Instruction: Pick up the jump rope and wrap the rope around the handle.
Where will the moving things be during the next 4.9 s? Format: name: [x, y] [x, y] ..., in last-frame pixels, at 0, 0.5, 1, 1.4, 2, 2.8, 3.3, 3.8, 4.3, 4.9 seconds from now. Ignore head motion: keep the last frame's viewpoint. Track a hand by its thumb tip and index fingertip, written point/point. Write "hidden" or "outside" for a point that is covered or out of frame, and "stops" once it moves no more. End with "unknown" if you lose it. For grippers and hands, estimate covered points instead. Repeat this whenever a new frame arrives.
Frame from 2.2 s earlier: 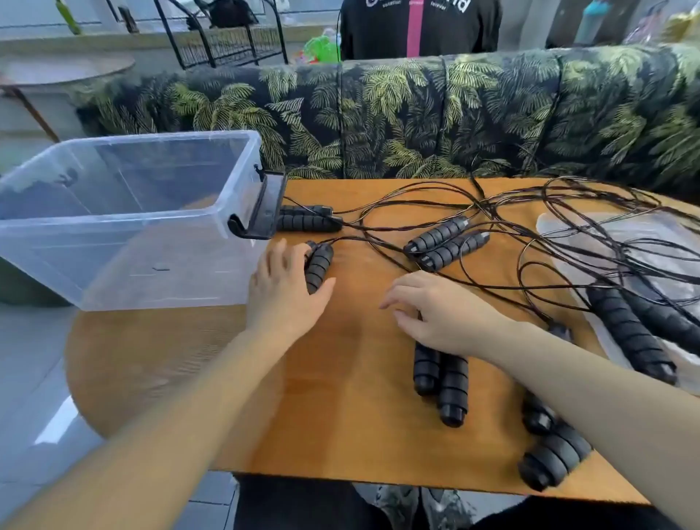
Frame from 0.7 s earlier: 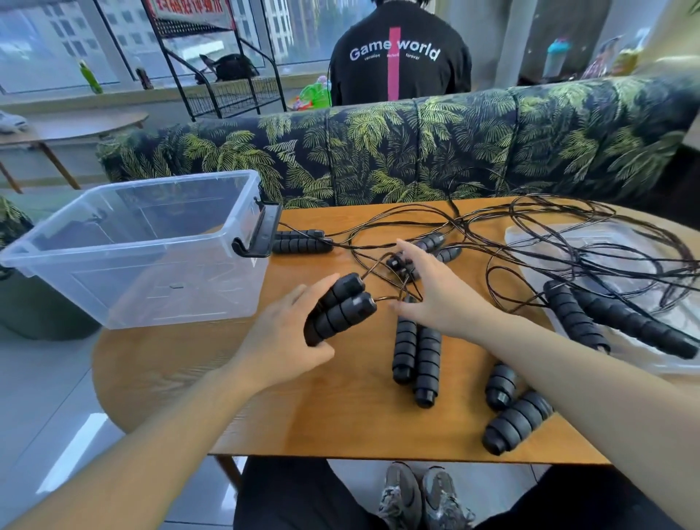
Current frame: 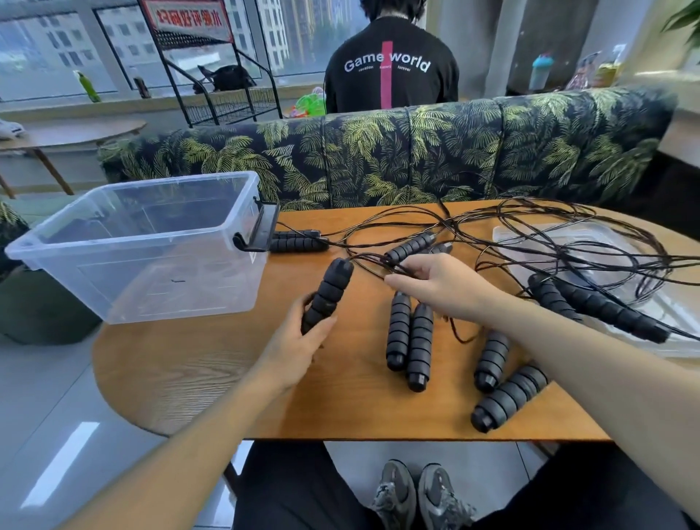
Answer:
black jump rope with foam handles: [326, 297] [333, 301] [324, 295] [313, 294] [308, 288] [320, 299] [364, 331] [373, 346] [322, 316] [310, 293]
left hand: [333, 316]/[325, 293] [334, 294]/[349, 304] [322, 296]/[348, 296] [309, 284]/[335, 292] [329, 299]/[340, 301] [321, 325]/[329, 333] [342, 365]/[357, 347] [354, 377]/[359, 361] [337, 322]/[343, 321] [321, 327]/[331, 317]
right hand: [386, 274]/[401, 290] [385, 294]/[387, 295] [336, 311]/[326, 300] [337, 329]/[338, 322] [371, 318]/[385, 324] [386, 299]/[402, 305] [369, 293]/[377, 294] [324, 302]/[340, 296] [305, 305]/[307, 317] [320, 321]/[331, 333]

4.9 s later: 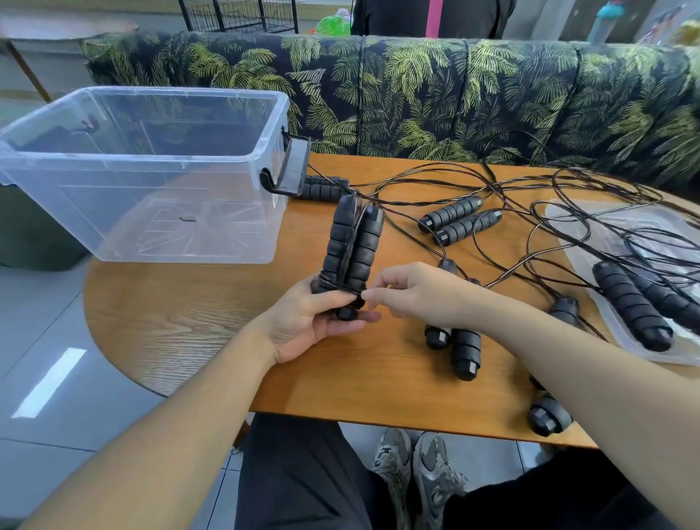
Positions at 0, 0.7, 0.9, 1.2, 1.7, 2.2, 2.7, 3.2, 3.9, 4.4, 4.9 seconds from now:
black jump rope with foam handles: [350, 254] [352, 253] [357, 255] [353, 244] [355, 255] [388, 303] [402, 322] [369, 310] [359, 261] [359, 263] [338, 260]
left hand: [360, 295]/[369, 283] [346, 266]/[358, 269] [343, 265]/[360, 267] [328, 257]/[363, 267] [323, 257]/[364, 268] [365, 282]/[368, 302] [384, 310]/[385, 298] [370, 294]/[365, 289] [341, 267]/[351, 269] [339, 263]/[351, 266] [313, 261]/[352, 270]
right hand: [362, 288]/[371, 303] [353, 286]/[365, 298] [371, 293]/[364, 300] [385, 288]/[390, 305] [393, 285]/[393, 299] [403, 281]/[405, 283] [383, 280]/[396, 275] [347, 274]/[356, 281] [363, 290]/[354, 292] [385, 299]/[379, 297] [380, 286]/[400, 302]

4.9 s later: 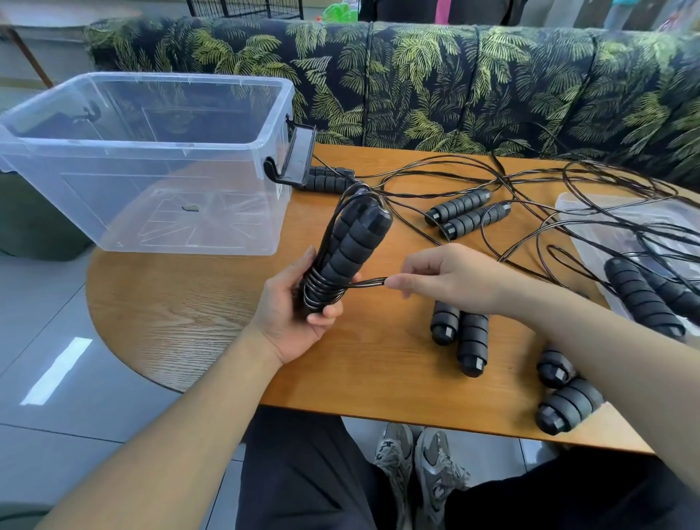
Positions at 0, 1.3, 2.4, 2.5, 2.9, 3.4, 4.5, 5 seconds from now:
black jump rope with foam handles: [343, 251] [401, 318] [365, 274] [366, 275] [347, 269] [319, 258] [385, 326] [347, 294]
left hand: [317, 252]/[358, 262] [391, 315]/[401, 296] [347, 267]/[356, 268] [350, 270]/[357, 269] [336, 265]/[352, 261] [302, 257]/[335, 261] [386, 314]/[398, 300] [347, 281]/[369, 278]
right hand: [386, 278]/[406, 296] [372, 277]/[393, 271] [371, 290]/[348, 285] [375, 294]/[351, 286] [380, 291]/[389, 286] [389, 260]/[408, 285] [368, 281]/[385, 280] [367, 275]/[352, 272]

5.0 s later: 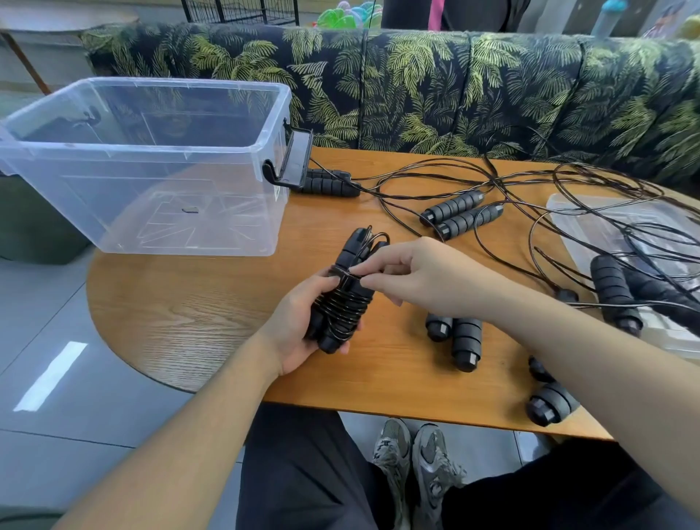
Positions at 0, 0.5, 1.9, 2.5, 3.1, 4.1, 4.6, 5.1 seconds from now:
black jump rope with foam handles: [345, 293] [341, 286] [339, 300] [375, 325] [359, 304] [322, 286] [331, 299] [372, 321]
left hand: [345, 280]/[366, 277] [335, 264]/[360, 284] [336, 278]/[367, 301] [377, 304]/[394, 304] [359, 282]/[368, 271] [313, 254]/[355, 274] [324, 264]/[368, 285] [389, 314]/[381, 307]
right hand: [363, 274]/[349, 271] [363, 290]/[342, 278] [389, 270]/[389, 286] [367, 275]/[382, 268] [366, 271]/[352, 273] [386, 278]/[389, 286] [399, 268]/[422, 284] [392, 259]/[398, 261]

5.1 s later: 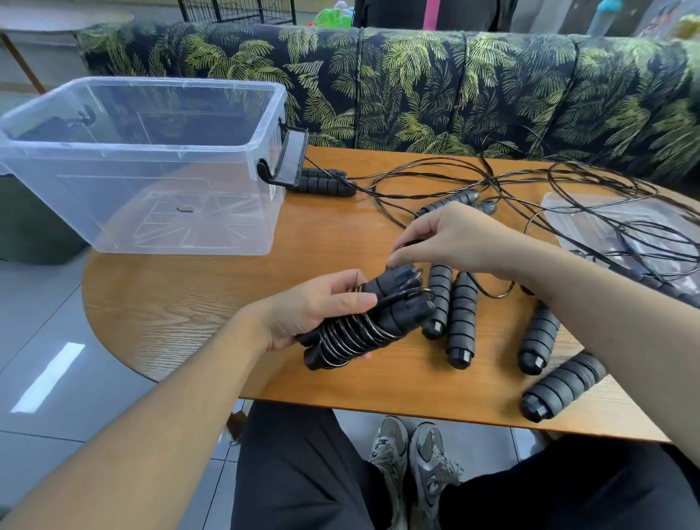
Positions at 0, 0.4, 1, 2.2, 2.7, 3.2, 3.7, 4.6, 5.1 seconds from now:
black jump rope with foam handles: [366, 319] [366, 317] [352, 299] [349, 313] [370, 323] [374, 326] [363, 329] [364, 344] [366, 339]
left hand: [383, 311]/[376, 305] [396, 293]/[397, 286] [369, 272]/[367, 274] [360, 260]/[389, 312] [401, 300]/[401, 303] [402, 297]/[413, 308] [391, 294]/[399, 318] [400, 309]/[404, 315] [405, 313]/[398, 317]
right hand: [386, 257]/[392, 260] [362, 264]/[373, 266] [380, 274]/[379, 255] [417, 290]/[410, 289] [427, 279]/[401, 292] [410, 250]/[376, 259] [430, 265]/[411, 242] [433, 308]/[435, 282] [421, 309]/[423, 286]

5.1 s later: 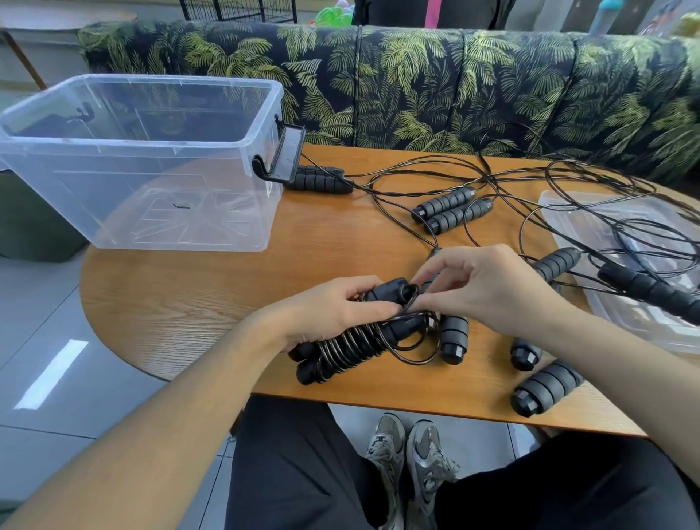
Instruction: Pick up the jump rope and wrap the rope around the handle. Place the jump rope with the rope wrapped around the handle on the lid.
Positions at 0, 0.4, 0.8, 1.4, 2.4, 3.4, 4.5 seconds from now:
black jump rope with foam handles: [359, 333] [357, 330] [358, 322] [367, 319] [549, 247] outside outside
left hand: [398, 308]/[391, 312] [397, 303]/[388, 307] [405, 287]/[395, 292] [426, 290]/[389, 268] [538, 223]/[534, 217] outside [681, 340]/[694, 293]
right hand: [413, 304]/[415, 281] [414, 300]/[408, 291] [407, 274]/[398, 271] [425, 235]/[424, 238] [581, 223]/[573, 208] outside outside

